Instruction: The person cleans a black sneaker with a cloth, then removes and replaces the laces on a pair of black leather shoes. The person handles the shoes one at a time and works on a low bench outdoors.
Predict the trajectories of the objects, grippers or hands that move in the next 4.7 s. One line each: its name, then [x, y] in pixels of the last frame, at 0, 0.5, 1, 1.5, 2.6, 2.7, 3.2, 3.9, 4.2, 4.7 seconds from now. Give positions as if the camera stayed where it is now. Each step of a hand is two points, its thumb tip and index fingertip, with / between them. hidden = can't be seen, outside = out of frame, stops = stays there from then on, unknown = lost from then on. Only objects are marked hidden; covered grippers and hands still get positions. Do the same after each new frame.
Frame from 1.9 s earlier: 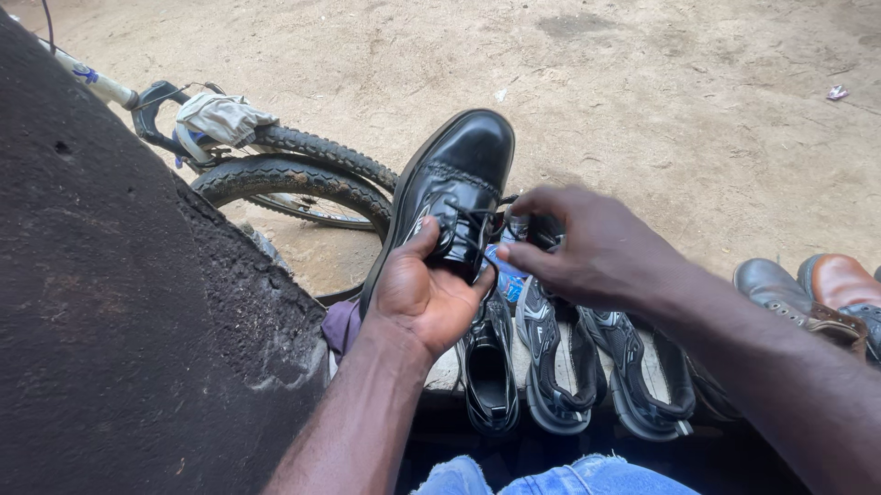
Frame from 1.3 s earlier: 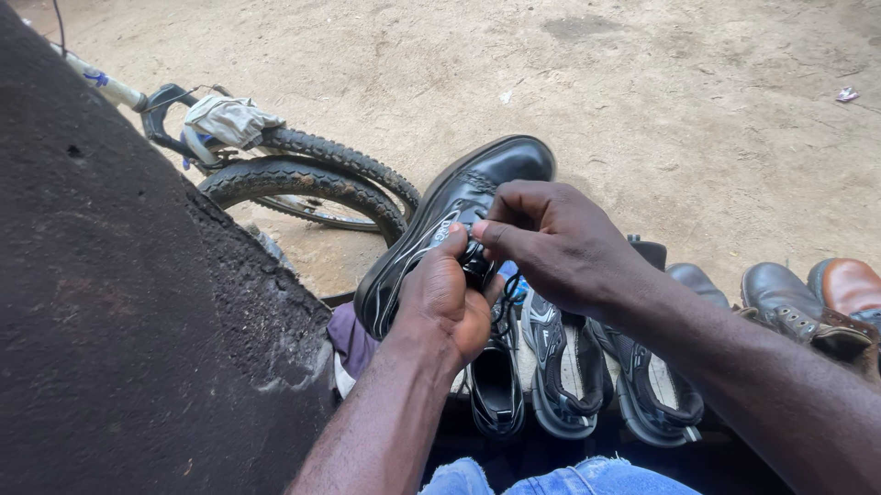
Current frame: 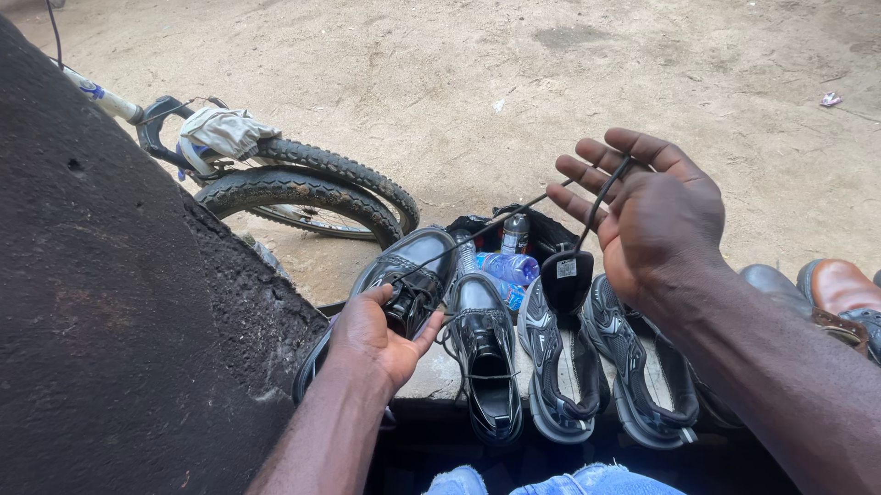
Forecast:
black leather shoe: [402, 282] [421, 273] [443, 268] [461, 271] [444, 277] [442, 284] [452, 312] [458, 275] [455, 273] [457, 255]
black shoelace: [530, 203] [603, 211] [551, 260] [495, 305] [505, 287] [513, 262] [594, 231] [468, 299] [475, 298] [471, 284]
left hand: [385, 290]/[397, 287] [372, 274]/[403, 269] [395, 263]/[423, 267] [412, 262]/[437, 266] [409, 263]/[436, 262] [409, 268]/[435, 265] [411, 297]/[440, 295] [408, 257]/[437, 268] [413, 254]/[437, 263] [430, 260]/[454, 251]
right hand: [615, 188]/[612, 136] [661, 109]/[604, 146] [527, 192]/[507, 197] [539, 231]/[586, 203] [509, 264]/[481, 248] [511, 245]/[487, 217] [682, 91]/[667, 95] [482, 295]/[483, 323] [489, 310]/[473, 327] [488, 292]/[489, 291]

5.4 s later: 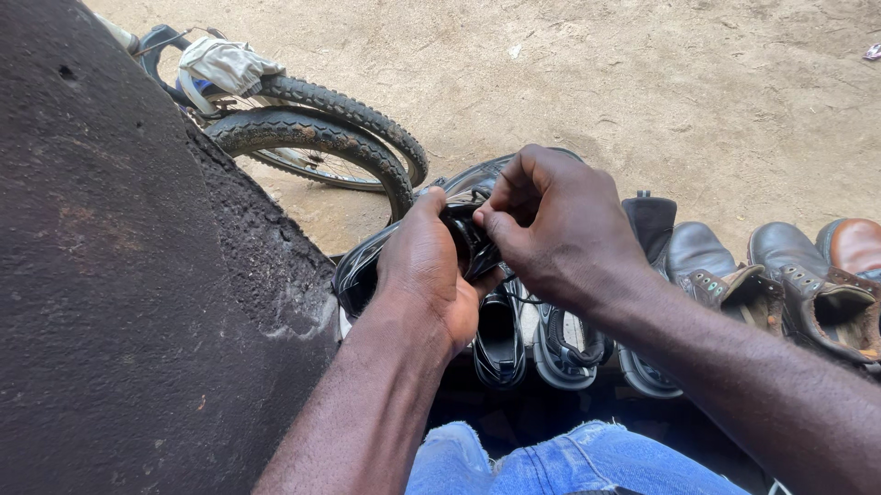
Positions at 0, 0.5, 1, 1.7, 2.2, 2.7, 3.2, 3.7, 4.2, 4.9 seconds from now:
black leather shoe: [454, 213] [447, 203] [427, 216] [444, 217] [445, 219] [474, 216] [453, 212] [467, 205] [425, 216] [441, 226]
black shoelace: [479, 227] [481, 203] [492, 203] [505, 204] [503, 210] [513, 201] [508, 199] [502, 187] [487, 223] [487, 253]
left hand: [433, 186]/[463, 198] [444, 192]/[463, 201] [470, 195]/[502, 212] [480, 194]/[515, 216] [471, 202]/[502, 220] [460, 189]/[489, 207] [485, 200]/[504, 214] [483, 195]/[495, 195] [473, 210]/[467, 222] [428, 223]/[429, 223]
right hand: [489, 213]/[502, 212] [489, 212]/[506, 216] [487, 219]/[522, 223] [505, 217]/[508, 212] [500, 223]/[505, 222] [503, 216]/[526, 218] [510, 210]/[518, 207] [507, 195]/[535, 202] [489, 210]/[495, 211] [503, 229]/[511, 240]

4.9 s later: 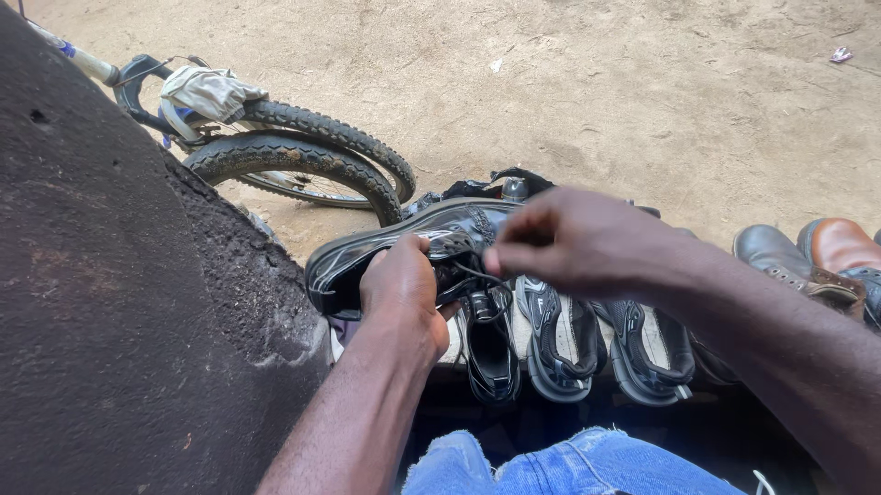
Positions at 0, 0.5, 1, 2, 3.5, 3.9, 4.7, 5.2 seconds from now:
black leather shoe: [434, 245] [436, 279] [460, 276] [453, 278] [507, 288] [517, 297] [515, 318] [537, 313]
black shoelace: [479, 272] [459, 286] [536, 118] [500, 154] [512, 260] [501, 260] [499, 279] [531, 250]
left hand: [421, 243]/[422, 242] [403, 265]/[406, 269] [414, 269]/[425, 268] [415, 264]/[423, 265] [470, 238]/[488, 241] [484, 235]/[485, 242] [484, 232]/[474, 240] [510, 267]/[493, 245]
right hand: [495, 249]/[503, 258] [561, 140]/[562, 164] [560, 125]/[561, 101] [579, 127]/[560, 91] [513, 253]/[506, 255] [507, 268]/[504, 255] [493, 295]/[480, 278] [523, 244]/[522, 271]

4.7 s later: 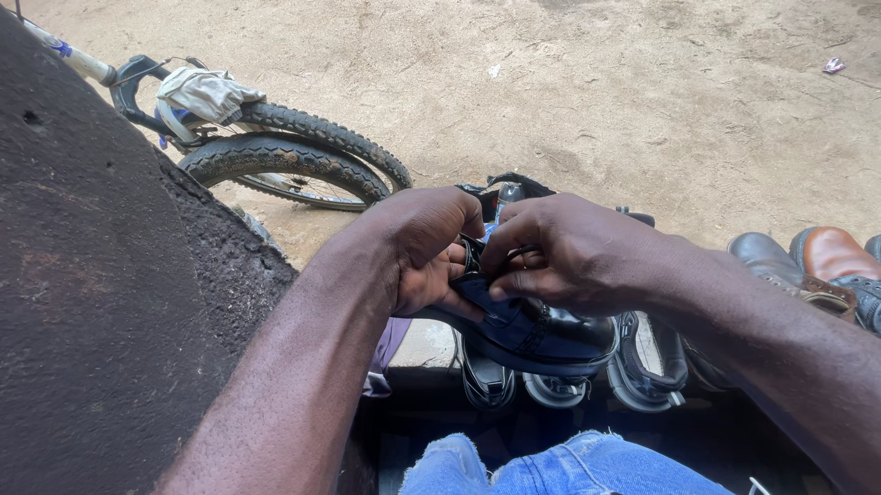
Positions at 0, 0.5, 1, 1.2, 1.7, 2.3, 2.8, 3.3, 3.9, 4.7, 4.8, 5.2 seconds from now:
black leather shoe: [512, 316] [534, 311] [531, 316] [536, 315] [540, 297] [499, 278] [499, 278] [457, 269] [470, 282] [463, 230] [450, 238] [485, 223]
black shoelace: [496, 278] [527, 248] [536, 275] [541, 277] [541, 262] [499, 225] [502, 230] [514, 261] [495, 236] [527, 220] [560, 204] [493, 251]
left hand: [480, 231]/[470, 239] [507, 265]/[490, 244] [513, 276]/[518, 267] [514, 275]/[514, 261] [506, 257]/[506, 247] [479, 240]/[474, 236] [479, 239]/[473, 238] [436, 264]/[429, 252] [438, 241]/[417, 249] [432, 239]/[458, 236] [439, 234]/[455, 230] [444, 244]/[474, 232]
right hand: [490, 293]/[476, 277] [520, 242]/[518, 270] [519, 255]/[525, 282] [518, 260]/[523, 285] [516, 237]/[523, 260] [512, 227]/[506, 223] [509, 228]/[511, 231] [560, 169]/[560, 193] [524, 234]/[500, 261] [596, 175]/[583, 190] [597, 161]/[600, 180] [574, 197]/[599, 190]

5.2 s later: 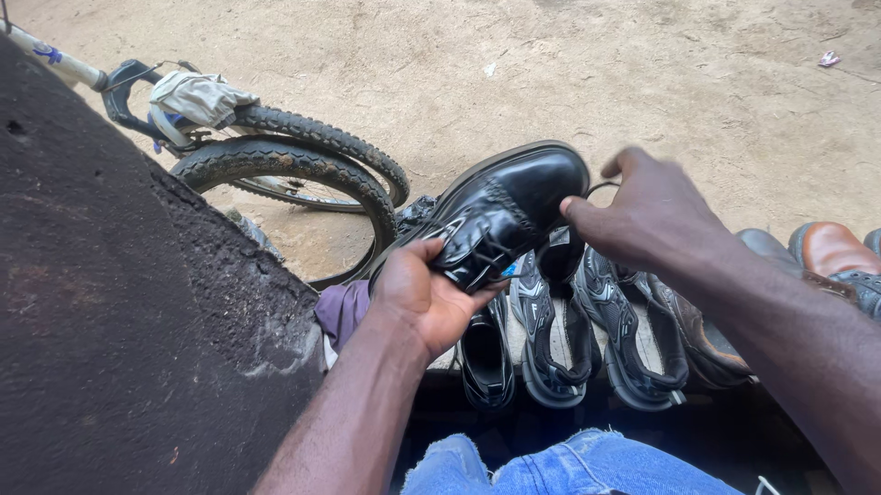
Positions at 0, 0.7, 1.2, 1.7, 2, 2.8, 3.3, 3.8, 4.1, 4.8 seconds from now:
black leather shoe: [482, 223] [474, 244] [482, 249] [486, 293] [514, 281] [526, 322] [533, 328] [509, 289] [504, 285] [452, 236]
black shoelace: [490, 250] [518, 214] [597, 181] [581, 245] [501, 251] [522, 285] [519, 308] [519, 243] [518, 272] [525, 236]
left hand: [441, 244]/[471, 232] [470, 237]/[490, 238] [437, 239]/[456, 245] [430, 273]/[456, 284] [463, 237]/[498, 243] [497, 228]/[517, 247] [460, 174]/[488, 242] [426, 154]/[486, 209] [441, 174]/[490, 221] [402, 237]/[441, 228]
right hand: [571, 195]/[597, 189] [557, 134]/[551, 119] [715, 67]/[716, 61] [607, 124]/[595, 129] [505, 246]/[500, 238] [507, 285]/[490, 281] [498, 293]/[485, 296] [496, 277]/[485, 253] [491, 267]/[488, 245] [621, 77]/[612, 113]

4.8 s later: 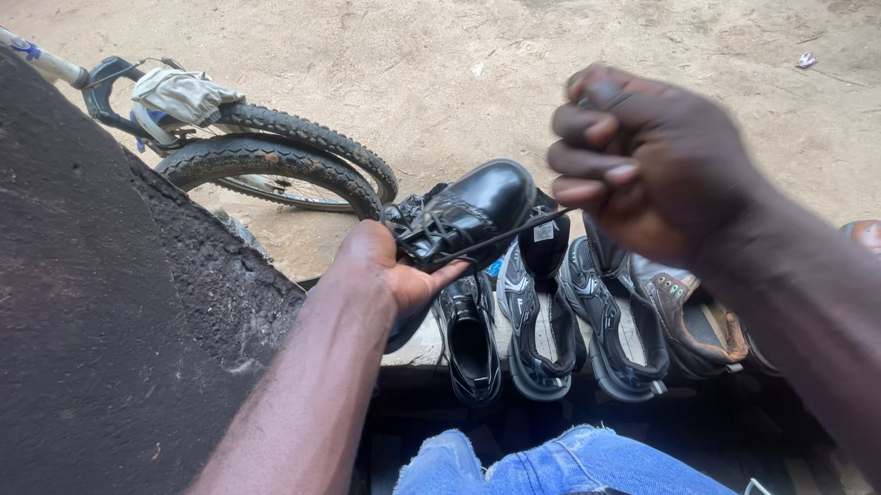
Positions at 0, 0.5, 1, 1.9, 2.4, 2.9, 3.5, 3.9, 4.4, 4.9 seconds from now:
black leather shoe: [440, 234] [412, 230] [480, 194] [463, 194] [399, 239] [403, 262] [418, 220] [416, 216] [411, 206] [432, 195]
black shoelace: [509, 231] [490, 274] [485, 245] [487, 239] [546, 154] [568, 206] [452, 237] [457, 233] [460, 197] [471, 184]
left hand: [391, 235]/[430, 226] [372, 234]/[405, 222] [428, 206]/[466, 208] [399, 195]/[442, 191] [363, 229]/[391, 222] [370, 248]/[388, 258] [399, 202]/[418, 215] [397, 210]/[408, 227] [406, 192]/[428, 207] [431, 190]/[451, 204]
right hand: [599, 75]/[591, 110] [571, 286]/[585, 298] [501, 262]/[517, 256] [519, 228]/[535, 233] [674, 92]/[654, 61] [745, 52]/[705, 94] [458, 240]/[467, 236] [457, 238]/[464, 236] [465, 212]/[461, 227] [473, 199]/[461, 201]

